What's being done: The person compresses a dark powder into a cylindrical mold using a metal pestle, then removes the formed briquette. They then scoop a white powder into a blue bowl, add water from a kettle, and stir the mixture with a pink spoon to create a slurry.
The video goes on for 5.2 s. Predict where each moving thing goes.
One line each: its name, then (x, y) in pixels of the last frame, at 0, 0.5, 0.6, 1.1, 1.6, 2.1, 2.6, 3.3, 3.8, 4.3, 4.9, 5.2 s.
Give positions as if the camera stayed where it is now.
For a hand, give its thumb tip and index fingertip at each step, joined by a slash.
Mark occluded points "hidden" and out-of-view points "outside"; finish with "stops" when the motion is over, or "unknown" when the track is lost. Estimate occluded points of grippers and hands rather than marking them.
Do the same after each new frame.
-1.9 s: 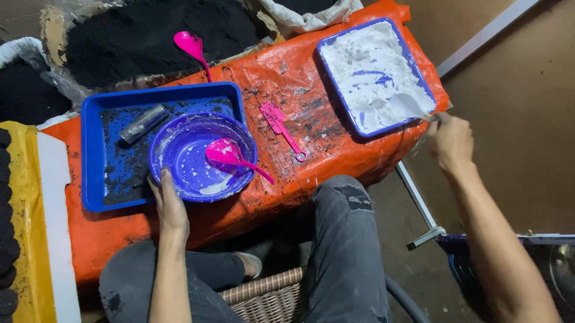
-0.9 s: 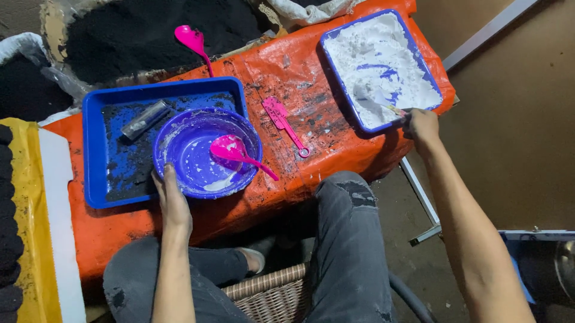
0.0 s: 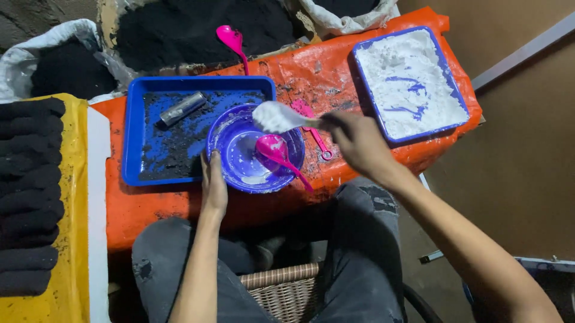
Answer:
translucent white plastic scoop: (289, 119) (257, 142) (254, 157) (342, 86) (448, 102) (390, 88) (392, 93) (280, 117) (288, 121) (470, 101) (432, 81) (413, 77)
left hand: (219, 153)/(206, 149) (210, 153)/(202, 151) (214, 156)/(205, 149) (211, 151)/(205, 146) (208, 156)/(197, 151) (212, 150)/(202, 149) (213, 150)/(200, 154) (216, 155)/(205, 153) (215, 155)/(205, 153) (210, 154)/(205, 144) (219, 141)/(204, 145) (218, 142)/(205, 145)
right hand: (329, 131)/(317, 123) (305, 155)/(284, 138) (299, 165)/(277, 149) (389, 111)/(374, 96) (465, 110)/(462, 109) (405, 100)/(398, 98) (412, 104)/(408, 103) (325, 131)/(308, 120) (339, 138)/(322, 122) (489, 119)/(487, 125) (449, 93)/(443, 96) (430, 89)/(425, 88)

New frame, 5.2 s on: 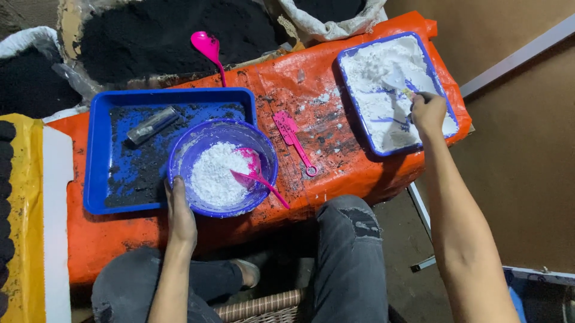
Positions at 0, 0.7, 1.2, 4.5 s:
round blue-purple bowl: (223, 168) (224, 168) (223, 169) (225, 188)
translucent white plastic scoop: (401, 85) (363, 94) (277, 132) (417, 127)
left hand: (182, 172)/(171, 171) (184, 181)/(177, 172) (184, 186)/(174, 178) (185, 210)/(174, 193)
right hand: (417, 98)/(413, 97) (404, 114)/(395, 110) (330, 155)/(309, 141) unknown

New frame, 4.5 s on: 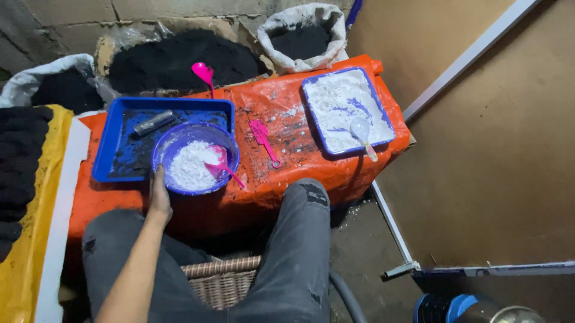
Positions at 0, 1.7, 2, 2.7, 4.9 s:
steel kettle with black handle: hidden (156, 237) (268, 231) (177, 226) hidden
left hand: (162, 164)/(157, 160) (161, 165)/(170, 158) (151, 164)/(163, 156) (159, 163)/(172, 155) (169, 159)/(171, 158)

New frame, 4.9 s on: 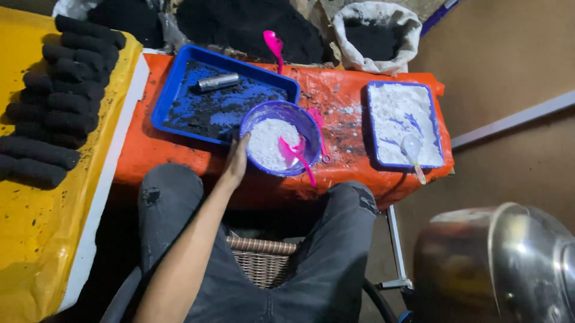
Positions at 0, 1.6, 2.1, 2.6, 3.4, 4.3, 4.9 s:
round blue-purple bowl: (280, 138) (271, 134) (273, 138) (273, 134) (277, 129) (273, 124) (275, 123)
translucent white plastic scoop: (413, 154) (413, 154) (413, 154) (413, 154) (424, 153) (393, 152) (386, 132)
left hand: (250, 132)/(242, 129) (245, 146)/(239, 133) (250, 144)/(243, 131) (245, 139)/(241, 131) (254, 137)/(240, 123) (249, 133)/(237, 122) (254, 132)/(241, 118)

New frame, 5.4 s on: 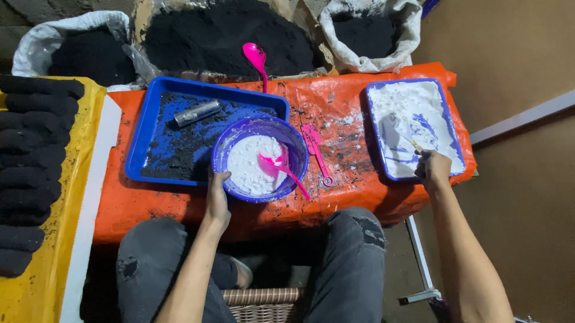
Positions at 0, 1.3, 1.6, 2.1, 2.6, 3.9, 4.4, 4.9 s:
round blue-purple bowl: (260, 159) (256, 163) (256, 161) (253, 158) (251, 164) (253, 166) (249, 164) (252, 170)
translucent white plastic scoop: (407, 136) (336, 117) (410, 162) (399, 162) stops
pink plastic spoon: (281, 169) (281, 169) (281, 169) (276, 164) (284, 148) (263, 184) (290, 164) (277, 145)
left hand: (234, 173)/(219, 156) (226, 176)/(209, 161) (222, 172)/(209, 165) (219, 167)/(209, 165) (215, 167)/(209, 159) (215, 175)/(210, 164) (212, 173)/(210, 166) (214, 175)/(216, 166)
right hand: (424, 154)/(420, 157) (371, 154)/(365, 148) (425, 170)/(432, 172) (275, 174)/(295, 168) (295, 167)/(298, 165) (266, 196)/(269, 201) (294, 184)/(303, 183) (277, 168)/(277, 162)

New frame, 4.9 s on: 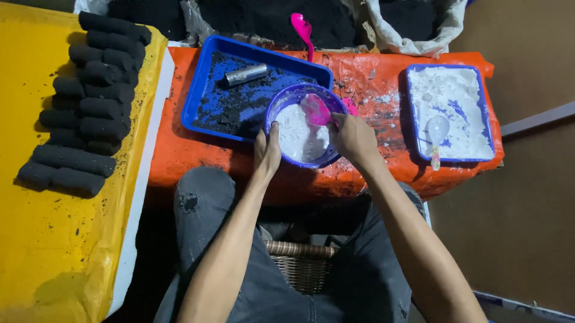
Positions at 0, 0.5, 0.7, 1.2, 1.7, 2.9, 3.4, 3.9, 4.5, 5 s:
pink plastic spoon: (320, 112) (310, 131) (307, 136) (324, 120) (326, 148) (320, 118) (301, 155) (330, 112) (316, 150) (308, 120)
right hand: (328, 127)/(327, 123) (324, 140)/(319, 135) (322, 147)/(319, 142) (352, 135)/(334, 121) (343, 164)/(339, 151) (334, 136)/(330, 120) (326, 163)/(316, 152) (353, 129)/(344, 119) (343, 163)/(335, 156) (323, 135)/(317, 122)

